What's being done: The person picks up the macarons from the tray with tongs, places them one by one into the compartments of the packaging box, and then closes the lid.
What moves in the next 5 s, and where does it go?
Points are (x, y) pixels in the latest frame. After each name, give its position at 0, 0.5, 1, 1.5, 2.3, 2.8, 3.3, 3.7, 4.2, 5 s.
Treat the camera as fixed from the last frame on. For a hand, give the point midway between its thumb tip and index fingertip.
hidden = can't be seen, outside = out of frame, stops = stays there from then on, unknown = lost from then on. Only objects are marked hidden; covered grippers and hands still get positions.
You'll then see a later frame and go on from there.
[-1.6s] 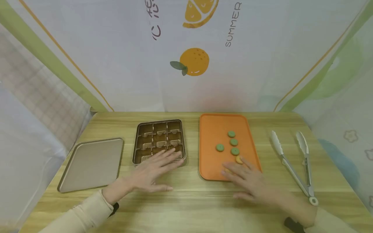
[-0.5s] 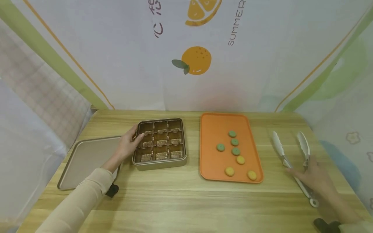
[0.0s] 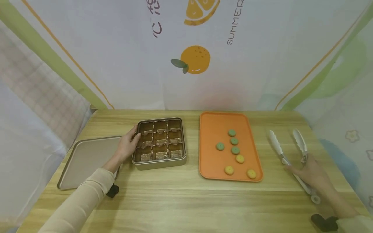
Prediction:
white-tipped metal tongs: (298, 164) (293, 162) (282, 170) (283, 177) (284, 178) (284, 177) (284, 176) (284, 176) (281, 176) (286, 177)
right hand: (294, 162) (290, 161) (288, 175) (289, 180) (289, 181) (289, 180) (289, 179) (289, 180) (284, 179) (292, 181)

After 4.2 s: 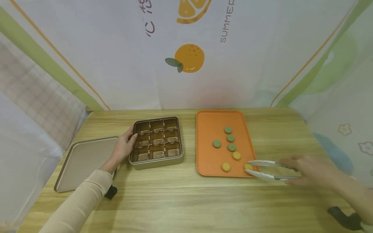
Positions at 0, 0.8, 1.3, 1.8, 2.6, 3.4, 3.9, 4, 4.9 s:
white-tipped metal tongs: (276, 171) (281, 172) (278, 171) (277, 169) (223, 149) (191, 150) (189, 150) (190, 150) (241, 162)
yellow macaron: (248, 168) (254, 169) (254, 168) (253, 166) (201, 146) (172, 148) (172, 148) (172, 149) (175, 153)
right hand: (280, 174) (287, 176) (282, 176) (283, 173) (227, 154) (196, 154) (194, 153) (194, 154) (246, 167)

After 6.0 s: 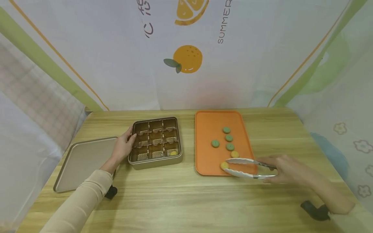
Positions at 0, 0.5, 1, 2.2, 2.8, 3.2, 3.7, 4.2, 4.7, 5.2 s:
white-tipped metal tongs: (252, 168) (251, 166) (251, 166) (191, 147) (177, 148) (176, 148) (183, 147) (222, 149) (256, 157) (264, 163)
yellow macaron: (224, 166) (224, 166) (224, 165) (166, 146) (155, 148) (155, 156) stops
right hand: (257, 172) (257, 167) (257, 167) (197, 151) (182, 150) (181, 150) (189, 150) (227, 155) (260, 162) (270, 168)

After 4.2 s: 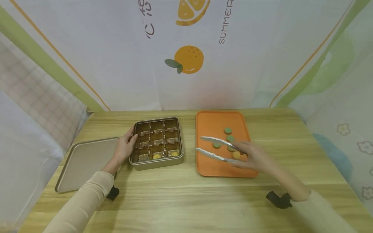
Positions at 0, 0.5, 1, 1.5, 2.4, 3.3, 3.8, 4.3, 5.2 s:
white-tipped metal tongs: (224, 150) (257, 158) (265, 164) (262, 164) (259, 163) (200, 152) (170, 152) (161, 153) (162, 153)
yellow macaron: (236, 155) (236, 155) (236, 155) (236, 155) (234, 153) (176, 147) (148, 150) (140, 153) (142, 158)
right hand: (228, 155) (262, 163) (272, 169) (267, 170) (264, 167) (207, 155) (177, 154) (166, 155) (166, 155)

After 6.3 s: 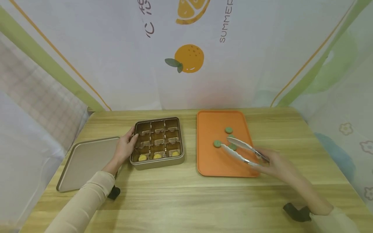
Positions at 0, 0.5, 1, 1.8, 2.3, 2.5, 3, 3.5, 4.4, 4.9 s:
white-tipped metal tongs: (247, 153) (255, 158) (254, 158) (254, 158) (254, 157) (254, 157) (238, 148) (201, 140) (193, 138) (192, 139)
green macaron: (233, 147) (233, 147) (233, 147) (233, 147) (232, 146) (232, 145) (215, 137) (180, 133) (172, 134) (173, 141)
right hand: (250, 159) (260, 164) (259, 163) (258, 164) (258, 164) (258, 163) (242, 156) (209, 150) (196, 143) (197, 144)

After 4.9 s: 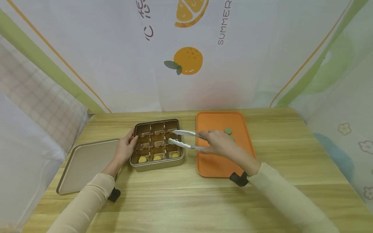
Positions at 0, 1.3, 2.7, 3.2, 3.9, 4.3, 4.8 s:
white-tipped metal tongs: (192, 140) (236, 153) (236, 153) (224, 147) (189, 143) (178, 143) (174, 143)
green macaron: (217, 145) (217, 145) (216, 143) (204, 138) (169, 136) (159, 137) (156, 139)
right hand: (196, 145) (240, 161) (240, 160) (229, 156) (195, 150) (183, 148) (179, 148)

